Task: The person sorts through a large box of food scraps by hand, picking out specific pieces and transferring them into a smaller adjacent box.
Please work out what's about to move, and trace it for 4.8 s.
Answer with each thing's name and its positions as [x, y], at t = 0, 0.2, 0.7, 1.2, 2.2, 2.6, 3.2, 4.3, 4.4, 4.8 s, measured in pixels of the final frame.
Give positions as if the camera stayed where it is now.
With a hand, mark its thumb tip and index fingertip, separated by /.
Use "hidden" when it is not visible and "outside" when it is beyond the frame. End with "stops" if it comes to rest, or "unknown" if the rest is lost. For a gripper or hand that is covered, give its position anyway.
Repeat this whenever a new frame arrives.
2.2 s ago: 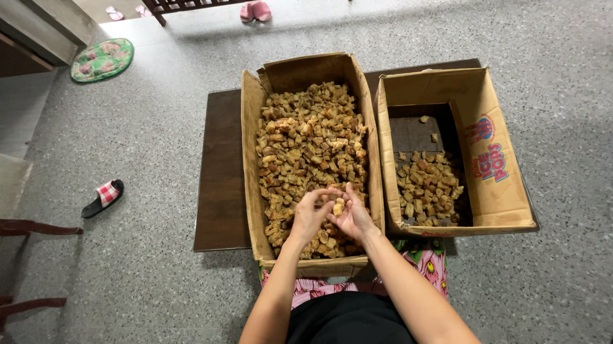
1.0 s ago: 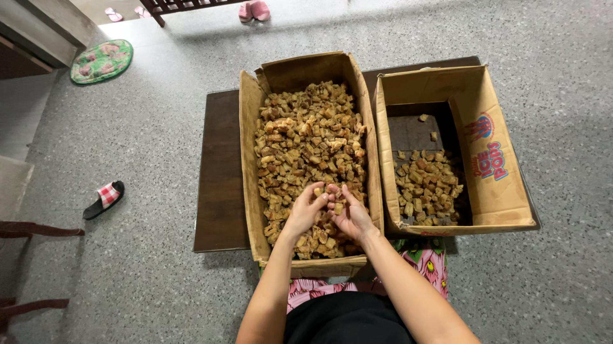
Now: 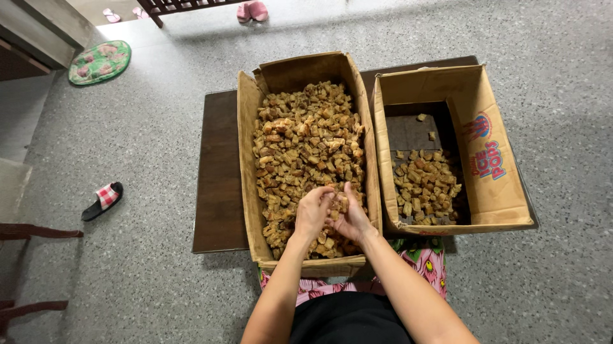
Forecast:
handful of golden fried food pieces: [338, 205] [337, 205] [328, 202] [374, 205] [352, 207] [348, 202] hidden hidden hidden hidden
small brown food scrap: hidden hidden hidden [289, 198] [230, 230] stops
left hand: [331, 193]/[331, 186] [325, 195]/[327, 191] [309, 188]/[313, 185] [288, 197]/[289, 196] [312, 197]/[306, 169] [325, 187]/[319, 170] [330, 197]/[325, 183] [310, 192]/[321, 193] [305, 193]/[314, 194] [326, 197]/[328, 192]
right hand: [349, 183]/[329, 194] [346, 184]/[326, 190] [341, 179]/[322, 186] [382, 186]/[364, 188] [360, 188]/[347, 190] [346, 186]/[341, 184] [384, 177]/[389, 169] [337, 198]/[331, 193] [343, 194]/[335, 190] [338, 195]/[330, 194]

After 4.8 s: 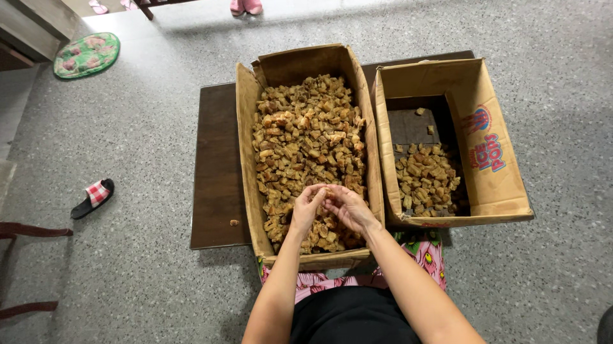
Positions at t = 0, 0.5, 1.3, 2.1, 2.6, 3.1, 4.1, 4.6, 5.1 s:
small clump of golden fried food pieces: [325, 194] [321, 194] [336, 198] [330, 195] [324, 193] [326, 190] [438, 162] hidden hidden
left hand: [323, 191]/[326, 186] [306, 186]/[316, 188] [338, 202]/[343, 194] [310, 189]/[319, 186] [321, 193]/[320, 186] [310, 186]/[315, 182] [342, 229]/[327, 182] [342, 218]/[326, 187] [319, 190]/[317, 187]
right hand: [336, 188]/[327, 188] [336, 190]/[329, 187] [351, 178]/[332, 184] [341, 186]/[336, 185] [326, 193]/[320, 190] [336, 186]/[325, 185] [437, 151]/[441, 143] [383, 161]/[392, 147] [343, 179]/[343, 174]

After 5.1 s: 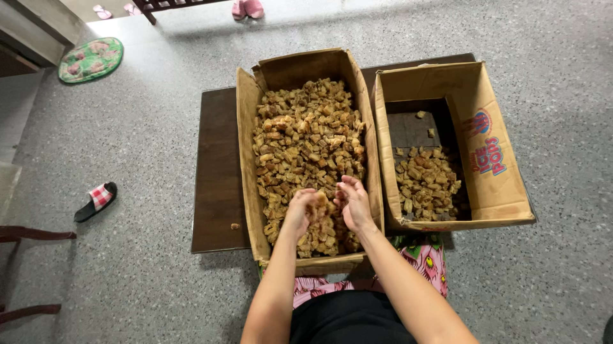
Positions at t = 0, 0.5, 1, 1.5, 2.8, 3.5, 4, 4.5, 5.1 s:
cluster of golden-orange fried food pieces: [317, 202] [324, 195] [335, 194] [325, 194] [321, 197] [322, 201] [334, 199] [330, 200] [328, 202]
left hand: [318, 193]/[316, 190] [310, 191]/[307, 180] [329, 197]/[328, 181] [323, 198]/[316, 190] [315, 202]/[313, 196] [305, 195]/[316, 199] [319, 190]/[321, 183] [314, 197]/[319, 190] [312, 193]/[317, 183]
right hand: [342, 183]/[342, 177] [340, 185]/[326, 181] [344, 182]/[324, 183] [336, 184]/[319, 187] [332, 188]/[323, 192] [333, 191]/[325, 196] [347, 185]/[325, 180] [339, 183]/[326, 185] [345, 180]/[323, 185]

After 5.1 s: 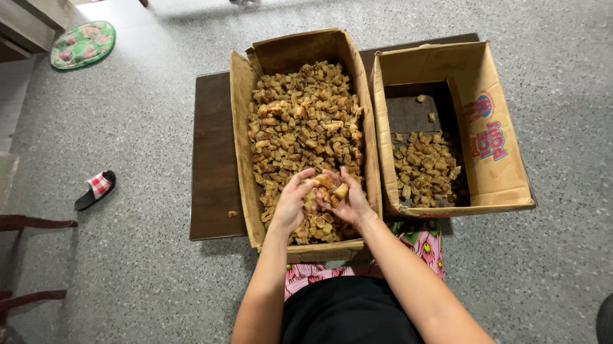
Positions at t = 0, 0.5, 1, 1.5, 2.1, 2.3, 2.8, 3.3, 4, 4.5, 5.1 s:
cluster of golden-orange fried food pieces: [328, 189] [329, 189] [328, 189] [329, 190] [338, 186] [381, 172] [419, 162] hidden hidden hidden hidden
large pale clump of fried food pieces: [332, 126] [332, 126] [332, 126] [332, 126] [332, 126] [332, 126] [332, 126] [340, 126] [327, 165] [327, 180] [321, 183]
left hand: [311, 180]/[316, 170] [310, 168]/[317, 160] [307, 181]/[304, 168] [299, 170]/[314, 165] [331, 180]/[329, 167] [296, 184]/[297, 179] [336, 143]/[329, 121] [361, 163]/[356, 135] [318, 168]/[315, 153] [310, 177]/[311, 172] [306, 177]/[312, 176]
right hand: [345, 167]/[323, 172] [350, 169]/[326, 170] [344, 169]/[326, 173] [340, 168]/[325, 172] [344, 166]/[330, 173] [397, 146]/[380, 151] [452, 128]/[457, 124] [393, 132]/[395, 125] [347, 159]/[332, 158] [339, 171]/[330, 167] [327, 181]/[319, 175]

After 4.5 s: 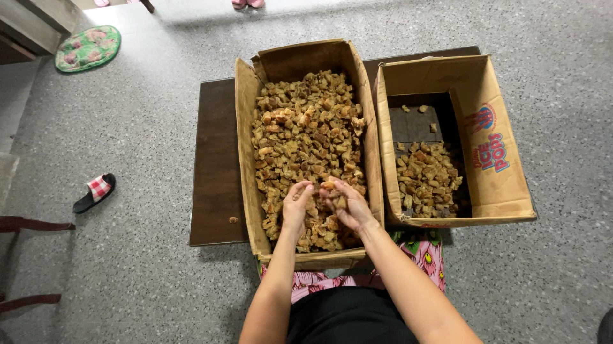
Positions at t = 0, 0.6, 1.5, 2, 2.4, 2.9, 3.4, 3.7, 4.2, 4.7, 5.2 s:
left hand: [310, 187]/[311, 182] [306, 187]/[312, 186] [317, 192]/[319, 184] [318, 193]/[312, 181] [318, 193]/[317, 191] [322, 195]/[317, 180] [313, 188]/[315, 187] [319, 193]/[319, 188] stops
right hand: [339, 182]/[330, 178] [327, 191]/[319, 185] [327, 191]/[324, 178] [322, 193]/[318, 183] [324, 194]/[318, 190] [334, 182]/[328, 192] [324, 191]/[320, 186] [326, 193]/[323, 188] [324, 196]/[325, 186] [332, 187]/[324, 182] [325, 193]/[320, 187]

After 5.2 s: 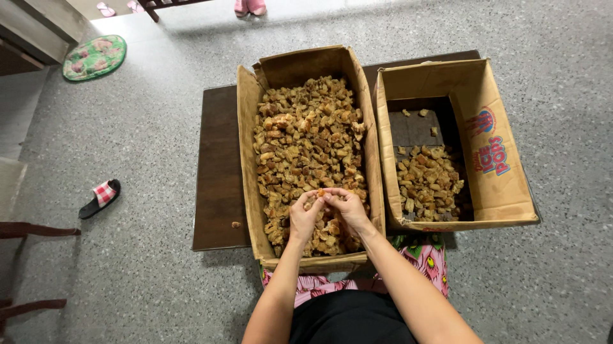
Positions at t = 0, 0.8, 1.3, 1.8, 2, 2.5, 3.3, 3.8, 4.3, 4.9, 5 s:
large pale clump of fried food pieces: [321, 195] [322, 195] [325, 195] [323, 200] [323, 203] [324, 203] [341, 193] [335, 192] [326, 194] [341, 187] [341, 186]
left hand: [322, 198]/[320, 192] [318, 196]/[320, 191] [324, 200]/[323, 189] [314, 194]/[322, 193] [314, 194]/[323, 195] [297, 191]/[309, 194] [337, 200]/[332, 196] [320, 194]/[319, 189] [326, 191]/[321, 188] [327, 200]/[328, 195] [334, 200]/[331, 192]
right hand: [328, 195]/[323, 190] [324, 199]/[323, 192] [327, 198]/[328, 184] [327, 199]/[322, 192] [328, 199]/[322, 193] [346, 187]/[341, 182] [362, 176]/[341, 179] [352, 178]/[338, 177] [334, 189]/[327, 188] [354, 182]/[342, 177] [354, 180]/[340, 175]

